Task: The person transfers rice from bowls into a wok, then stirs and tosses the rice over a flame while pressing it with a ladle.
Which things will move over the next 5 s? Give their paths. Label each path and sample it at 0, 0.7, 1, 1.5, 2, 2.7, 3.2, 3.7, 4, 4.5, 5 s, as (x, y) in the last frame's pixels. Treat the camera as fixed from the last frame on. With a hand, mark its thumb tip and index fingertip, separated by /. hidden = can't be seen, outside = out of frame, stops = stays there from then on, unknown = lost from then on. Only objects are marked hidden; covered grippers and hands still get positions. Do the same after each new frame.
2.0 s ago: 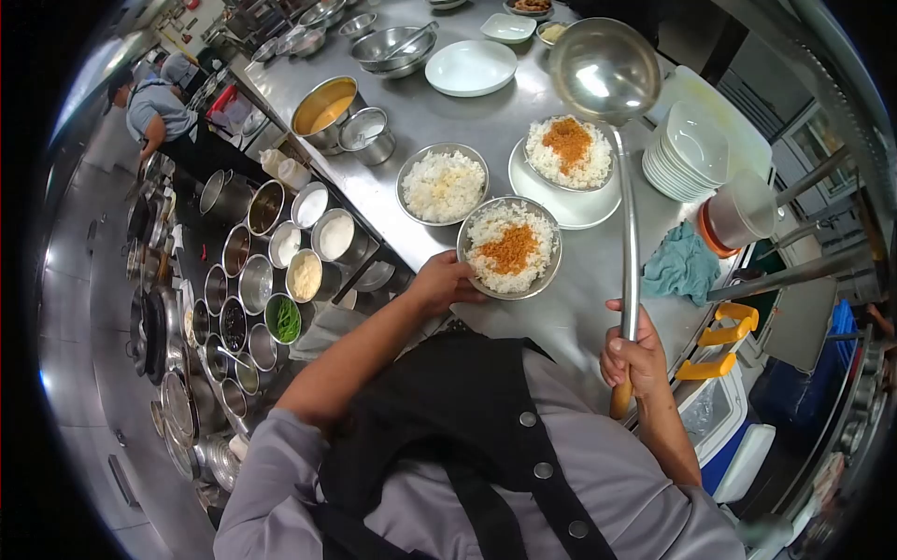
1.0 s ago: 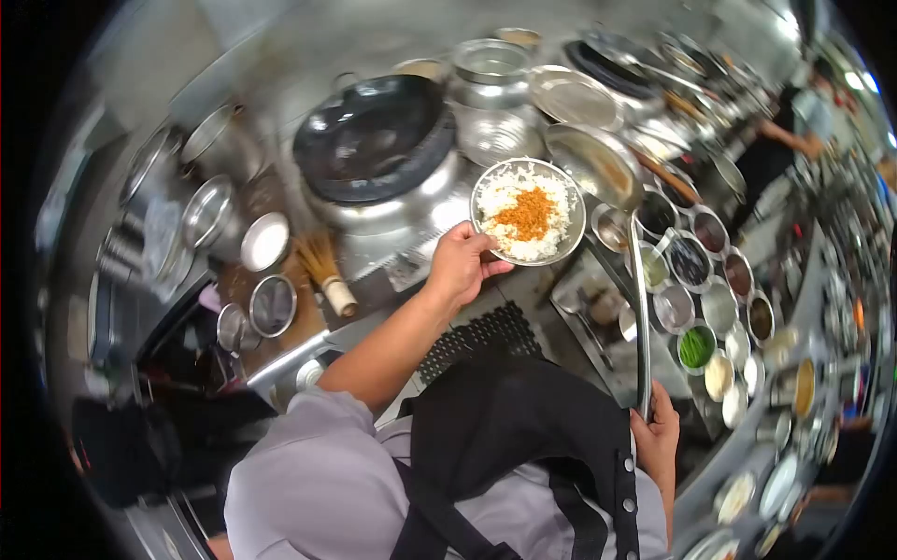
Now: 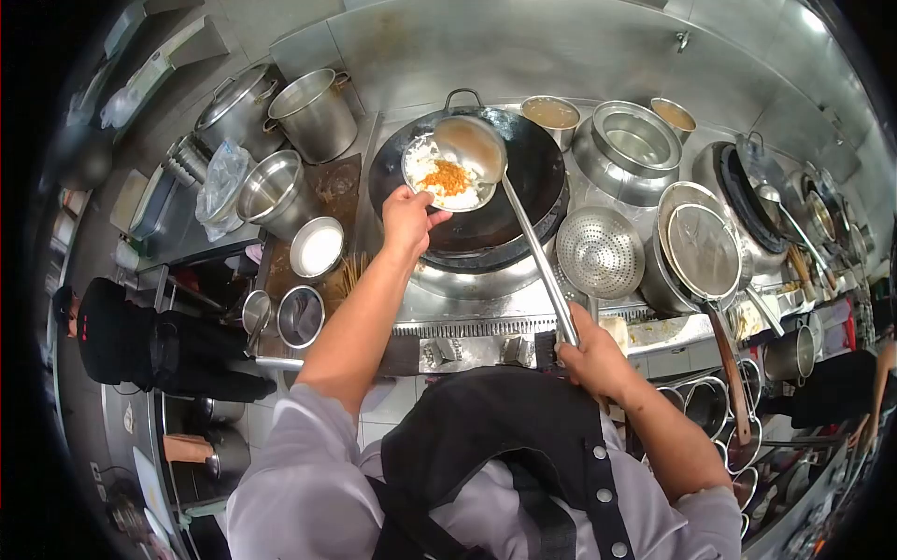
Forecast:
long steel ladle with wooden handle: (523, 224) (540, 229) (555, 205) (541, 248) (662, 516) hidden outside (629, 508) (536, 260) (535, 220) (674, 457)
steel rice bowl: (448, 171) (468, 167) (442, 168) (442, 96) (465, 158) outside stops
steel rice bowl: outside outside outside outside outside outside outside (563, 343) (411, 144) (413, 99) (413, 174)
cooked white rice: (443, 176) (447, 172) (436, 172) (474, 190) stops
left hand: (431, 189)/(429, 187) (448, 181)/(449, 177) (420, 177)/(422, 174) (424, 111)/(423, 96) (449, 204)/(449, 202) outside outside (516, 334)/(525, 331) (408, 158)/(410, 157) (391, 123)/(391, 114) (402, 211)/(402, 208)
right hand: (563, 340)/(566, 298) (575, 295)/(549, 277) (588, 291)/(560, 260) (558, 372)/(541, 322) outside/(601, 552) unknown

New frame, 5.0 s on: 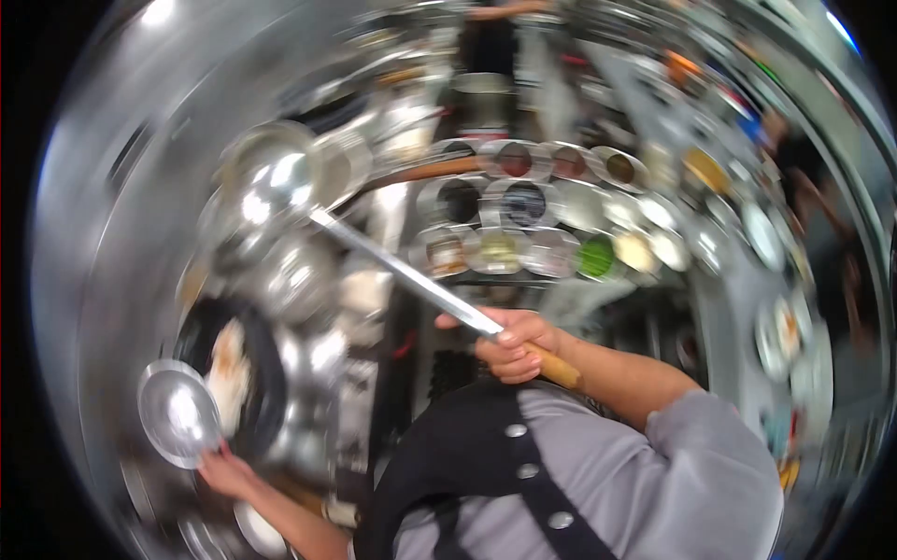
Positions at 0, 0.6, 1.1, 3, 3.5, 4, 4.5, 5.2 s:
long steel ladle with wooden handle: (378, 255) (797, 337) (819, 404) (470, 228) (750, 279) (805, 313) (795, 307) (187, 113)
steel rice bowl: (179, 413) (745, 265) (770, 299) (770, 299) (770, 299) (770, 299) (770, 299) hidden
steel rice bowl: (786, 330) (786, 330) (791, 334) (159, 297) (773, 309) (805, 312) (826, 290) hidden
left hand: (212, 436)/(212, 436) (729, 283)/(724, 292) (780, 337)/(777, 330) (181, 339)/(182, 342) (697, 295)/(698, 293) (760, 310)/(740, 312) (734, 337)/(730, 333) (295, 413)/(282, 401)
right hand: (503, 341)/(444, 319) (777, 443)/(772, 404) (776, 486)/(783, 453) (569, 365)/(514, 323) (758, 403)/(735, 359) (792, 420)/(783, 381) (784, 413)/(774, 374) (303, 329)/(296, 141)

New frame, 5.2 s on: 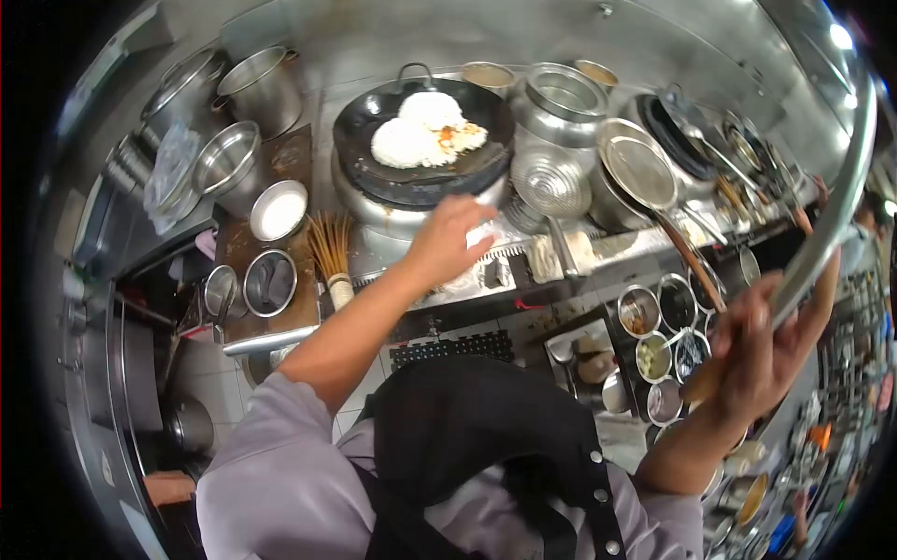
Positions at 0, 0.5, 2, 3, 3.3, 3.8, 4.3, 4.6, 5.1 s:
long steel ladle with wooden handle: (845, 196) (490, 144) (495, 156) (490, 139) (484, 160) (486, 157) (474, 117) (487, 157) (479, 177)
black wok: (423, 133) (424, 133) (423, 137) (423, 125) (422, 136) (418, 152) (421, 123) (419, 133) (419, 137)
cooked white rice: (426, 133) (426, 143) (422, 137) (425, 142) (424, 141) (417, 149) (423, 137) (420, 145) (421, 148)
left hand: (496, 239)/(497, 221) (456, 171)/(445, 177) (451, 178)/(434, 192) (443, 170)/(424, 179) (449, 182)/(432, 192) (444, 211)/(420, 219) (444, 171)/(425, 179) (452, 180)/(430, 191) (447, 198)/(426, 207)
right hand: (757, 293)/(819, 247) (530, 202)/(520, 163) (552, 217)/(538, 182) (520, 189)/(518, 165) (538, 217)/(529, 190) (533, 243)/(529, 205) (508, 178)/(506, 157) (544, 207)/(533, 188) (539, 261)/(532, 228)

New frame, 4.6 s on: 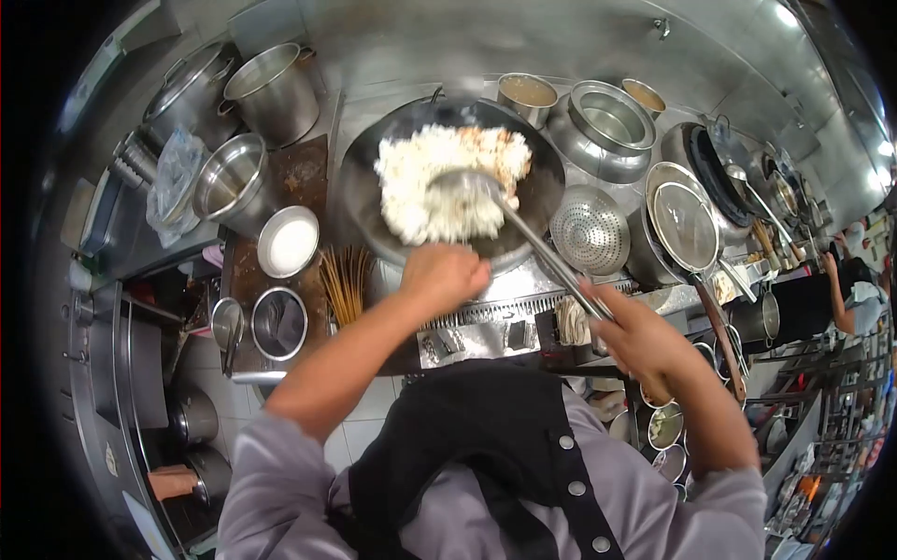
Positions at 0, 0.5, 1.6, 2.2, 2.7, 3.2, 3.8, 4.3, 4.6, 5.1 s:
long steel ladle with wooden handle: (533, 241) (520, 260) (515, 237) (534, 220) (499, 228) (510, 216) (499, 189) (531, 203) (536, 225) (517, 228)
black wok: (450, 178) (450, 187) (454, 178) (454, 164) (448, 174) (448, 174) (454, 169) (456, 167) (456, 166) (451, 214)
bamboo wok brush: (346, 290) (346, 290) (346, 290) (346, 290) (346, 290) (338, 308) (338, 299) stops
cooked white rice: (448, 175) (451, 179) (450, 180) (455, 176) (457, 176) (455, 177) (456, 170) (455, 169) (455, 164) (445, 156)
left hand: (487, 256)/(459, 264) (480, 281)/(454, 285) (493, 291)/(470, 297) (487, 236)/(465, 244) (402, 314)/(386, 279) (356, 339)/(344, 316) (479, 240)/(459, 247) (479, 238)/(459, 244) (484, 236)/(465, 246) (484, 303)/(458, 309)
right hand: (592, 319)/(582, 285) (575, 371)/(572, 330) (569, 324)/(563, 291) (567, 300)/(565, 263) (531, 280)/(524, 260) (541, 278)/(533, 254) (524, 232)/(517, 214) (560, 240)/(552, 226) (566, 270)/(562, 247) (558, 309)/(554, 276)

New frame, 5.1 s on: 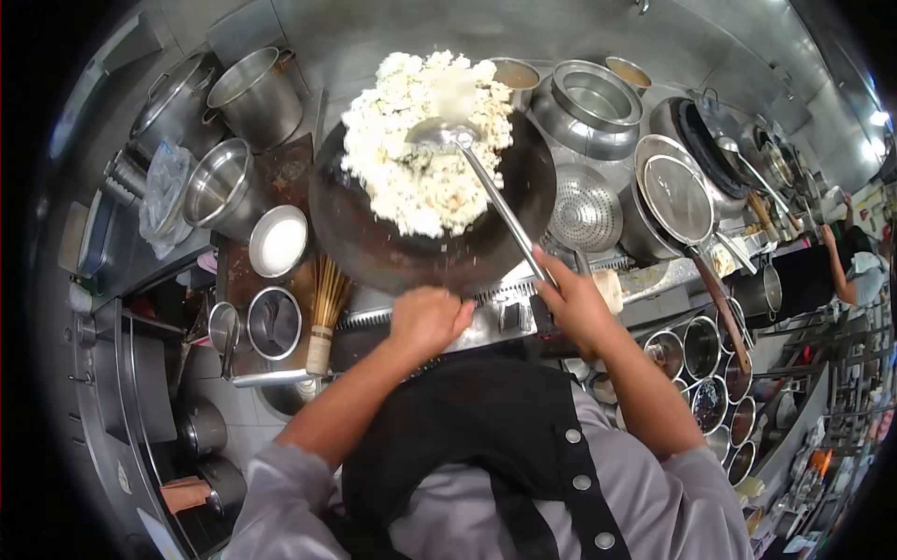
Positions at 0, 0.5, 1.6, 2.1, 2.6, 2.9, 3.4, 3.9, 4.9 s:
long steel ladle with wooden handle: (502, 207) (499, 229) (499, 229) (499, 229) (499, 229) (499, 229) (519, 71) (488, 35) (455, 58)
black wok: (432, 196) (440, 139) (450, 137) (451, 137) (431, 143) (420, 150) stops
left hand: (471, 284)/(446, 292) (462, 216)/(440, 226) stops
right hand: (548, 286)/(542, 252) (549, 357)/(553, 338) unknown

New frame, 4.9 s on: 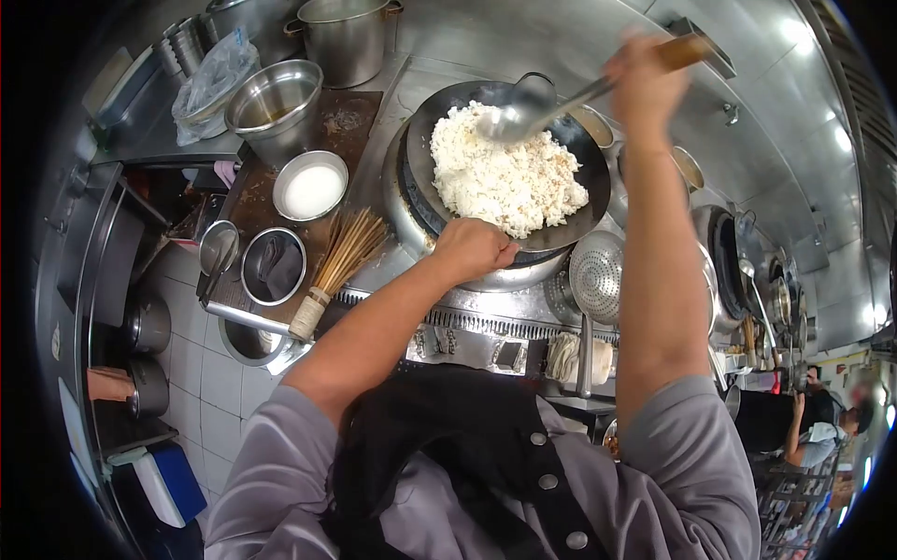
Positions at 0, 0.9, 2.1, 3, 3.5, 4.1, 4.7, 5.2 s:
long steel ladle with wooden handle: (575, 101) (590, 164) (598, 134) (616, 144) (571, 177) (659, 81) (574, 130) (579, 110)
black wok: (507, 165) (504, 209) (494, 224) (500, 220) (508, 201) (512, 168) (510, 161) (505, 161)
cooked white rice: (503, 171) (486, 172) (488, 178) (484, 186) (480, 196) (497, 182) (496, 163) (499, 168)
left hand: (516, 246)/(489, 252) (500, 332)/(471, 332) (486, 340)/(458, 334) (483, 333)/(455, 329) (500, 302)/(473, 299) (504, 252)/(485, 251) stops
right hand: (638, 18)/(646, 46) (730, 90)/(718, 116) (726, 34)/(715, 60) (778, 17)/(756, 36) (696, 40)/(698, 62) unknown

